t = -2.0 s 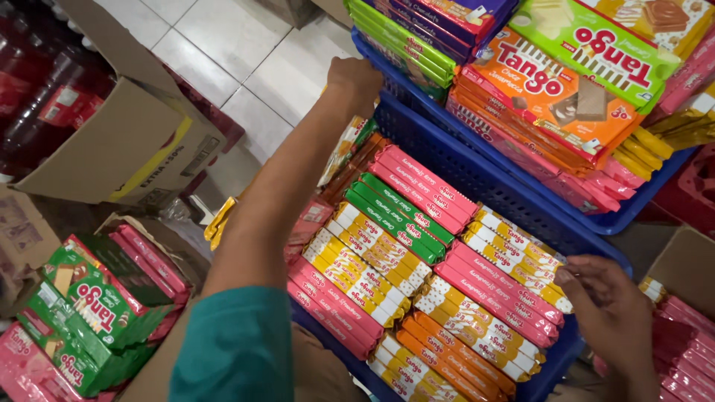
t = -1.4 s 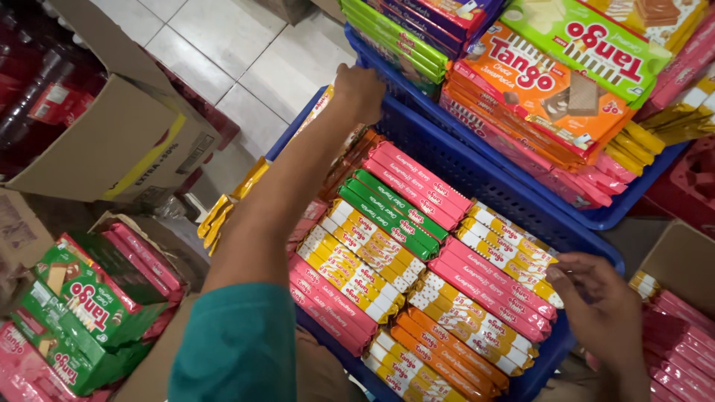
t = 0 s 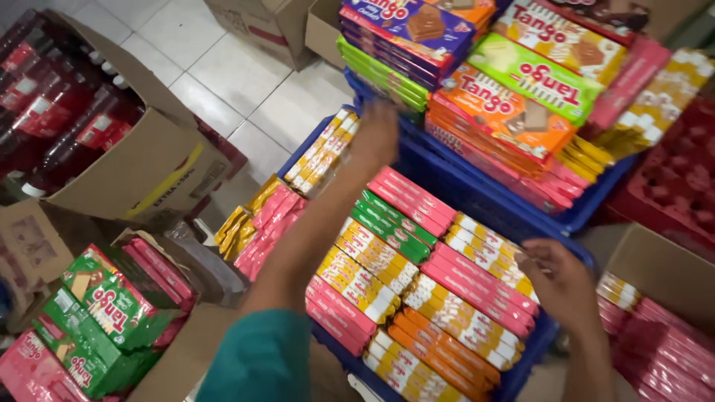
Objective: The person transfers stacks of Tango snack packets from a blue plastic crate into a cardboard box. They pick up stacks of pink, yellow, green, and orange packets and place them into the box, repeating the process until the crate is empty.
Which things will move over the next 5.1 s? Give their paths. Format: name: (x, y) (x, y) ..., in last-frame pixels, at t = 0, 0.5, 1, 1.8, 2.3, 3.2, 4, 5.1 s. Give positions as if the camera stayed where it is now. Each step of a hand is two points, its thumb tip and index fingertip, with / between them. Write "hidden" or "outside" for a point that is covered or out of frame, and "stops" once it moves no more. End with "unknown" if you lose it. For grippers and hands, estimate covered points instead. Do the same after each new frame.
pink Tango packet stack: hidden outside (707, 375) (699, 360) (690, 373) (346, 282) (322, 292) (294, 282)
left hand: (389, 137)/(397, 107) (561, 347)/(586, 340) (573, 368)/(563, 343) (581, 369)/(566, 339) (581, 301)/(590, 330) (311, 294)/(343, 264) (297, 311)/(330, 279) (556, 383)/(577, 368)
right hand: (521, 257)/(524, 249) (677, 394)/(670, 381) (650, 371)/(663, 359) outside outside (488, 330)/(498, 324) (475, 343)/(486, 335) outside/(669, 395)

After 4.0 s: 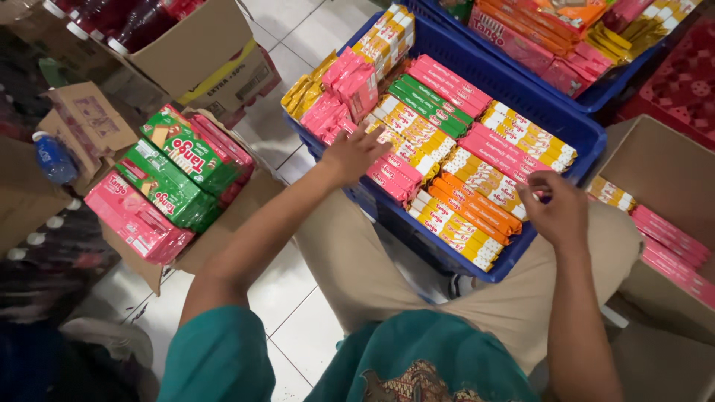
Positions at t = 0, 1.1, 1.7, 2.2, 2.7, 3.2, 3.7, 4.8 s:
pink Tango packet stack: (378, 164) (355, 158) stops
pink Tango packet stack: (687, 273) (687, 273) (672, 265) outside (700, 166) (436, 104) (396, 142) (391, 140)
left hand: (360, 170)/(391, 143) (577, 240)/(595, 230) (587, 230)/(601, 220) (580, 238)/(593, 222) (645, 206)/(671, 126) (450, 88)/(395, 46) (415, 112)/(371, 88) (431, 162)/(427, 126)
right hand: (520, 185)/(529, 180) (658, 280)/(663, 276) (625, 261)/(629, 244) (700, 234)/outside (681, 203)/outside (587, 151)/(618, 120) (563, 149)/(581, 123) (585, 161)/(597, 140)

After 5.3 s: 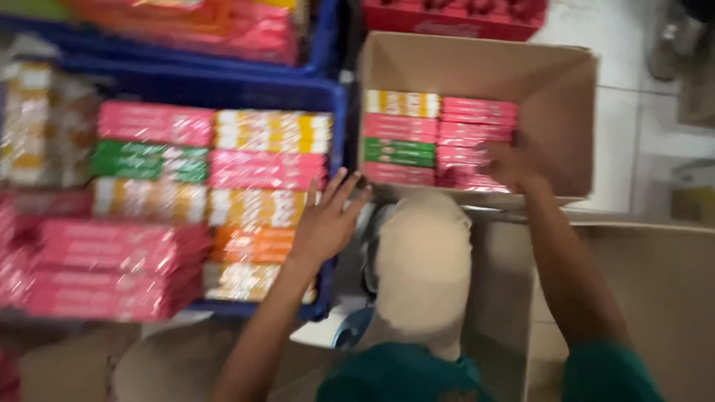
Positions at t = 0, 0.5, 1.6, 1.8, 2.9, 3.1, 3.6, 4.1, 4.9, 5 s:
pink Tango packet stack: (475, 173) (481, 177) (433, 107) (380, 133) (127, 193) (110, 205) stops
left hand: (355, 216)/(370, 191) (377, 206)/(384, 180) (377, 202)/(367, 163) (349, 207)/(312, 138) (135, 215)/(139, 175) (159, 207)/(131, 178) (270, 203)/(268, 167) (374, 194)/(376, 185) (378, 195)/(376, 180) (378, 196)/(376, 178)
right hand: (479, 167)/(478, 144) (455, 202)/(434, 176) (440, 139)/(480, 34) (395, 165)/(410, 76) (333, 158)/(333, 119) (336, 157)/(336, 118) (450, 123)/(452, 106) (435, 189)/(436, 177) (427, 172)/(435, 173) (426, 172)/(433, 174)

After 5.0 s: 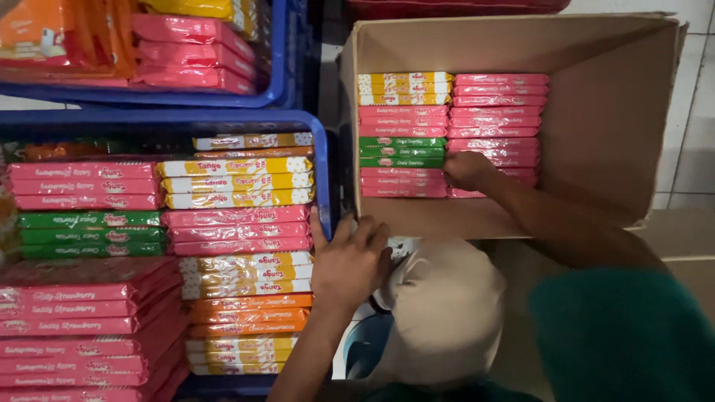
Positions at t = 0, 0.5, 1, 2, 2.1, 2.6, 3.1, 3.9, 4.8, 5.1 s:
pink Tango packet stack: (403, 183) (407, 184) (399, 189) (449, 246) (390, 277) outside (99, 179) (61, 228) (44, 244) (44, 244)
left hand: (389, 250)/(385, 228) (389, 255)/(389, 225) (388, 258)/(387, 226) (360, 266)/(344, 232) (320, 288)/(320, 231) outside (61, 174)/(33, 206) (74, 233)/(97, 193) (353, 233)/(344, 191) (379, 235)/(364, 198)
right hand: (441, 175)/(449, 174) (454, 178)/(451, 173) (404, 193)/(400, 167) (539, 256)/(526, 229) (478, 304)/(475, 233) (327, 252)/(333, 200) (331, 245)/(329, 206) (322, 245)/(322, 209) (323, 263)/(332, 242) (476, 161)/(477, 143)

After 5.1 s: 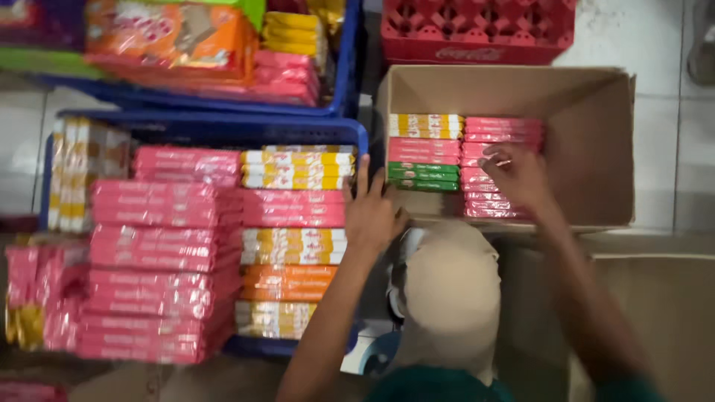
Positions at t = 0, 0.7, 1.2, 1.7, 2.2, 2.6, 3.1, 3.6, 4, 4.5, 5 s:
green Tango packet stack: (422, 176) (422, 176) (424, 171) (423, 173) (423, 180) (426, 185) (418, 185) (420, 182) (421, 183) (460, 161) (398, 175)
left hand: (406, 215)/(395, 186) (403, 209)/(392, 178) (401, 207)/(393, 175) (400, 207)/(392, 175) (400, 209)/(390, 178) (405, 214)/(392, 181) (401, 209)/(391, 176) (401, 207)/(391, 175) (402, 209)/(391, 176) (401, 214)/(391, 186) (344, 192)/(301, 167)
right hand: (484, 162)/(485, 149) (458, 193)/(464, 187) (464, 191)/(463, 182) (441, 195)/(435, 183) (441, 192)/(448, 193) (433, 191)/(433, 182) (433, 199)/(412, 170) (436, 202)/(396, 177) (437, 205)/(400, 172) (471, 186)/(451, 145) (414, 204)/(402, 109)

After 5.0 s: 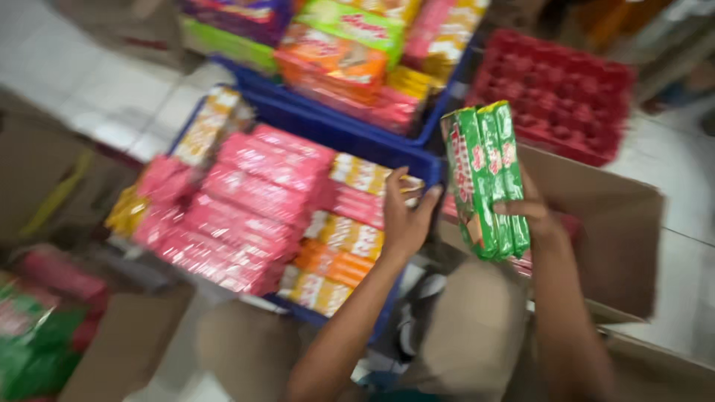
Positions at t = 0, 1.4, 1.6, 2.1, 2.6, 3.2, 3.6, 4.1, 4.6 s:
green Tango packet stack: (487, 181) (287, 134) (284, 136) (284, 130) stops
pink Tango packet stack: (480, 207) (480, 207) (480, 207) (480, 207) (480, 207) (474, 214) (476, 216) (484, 206) (509, 191)
left hand: (435, 188)/(403, 165) (306, 112)/(294, 97) (308, 121)/(299, 122) (342, 112)/(342, 103) (456, 235)/(453, 222) (461, 231)/(457, 216) (462, 233)/(458, 219) (461, 240)/(455, 223) (461, 222)/(453, 187)
right hand: (484, 214)/(493, 147) (412, 165)/(427, 126) (411, 166)/(423, 128) (429, 165)/(436, 131) (512, 167)/(506, 149) (460, 227)/(470, 204) (470, 233)/(461, 197) (489, 229)/(484, 189) (507, 221)/(541, 165)

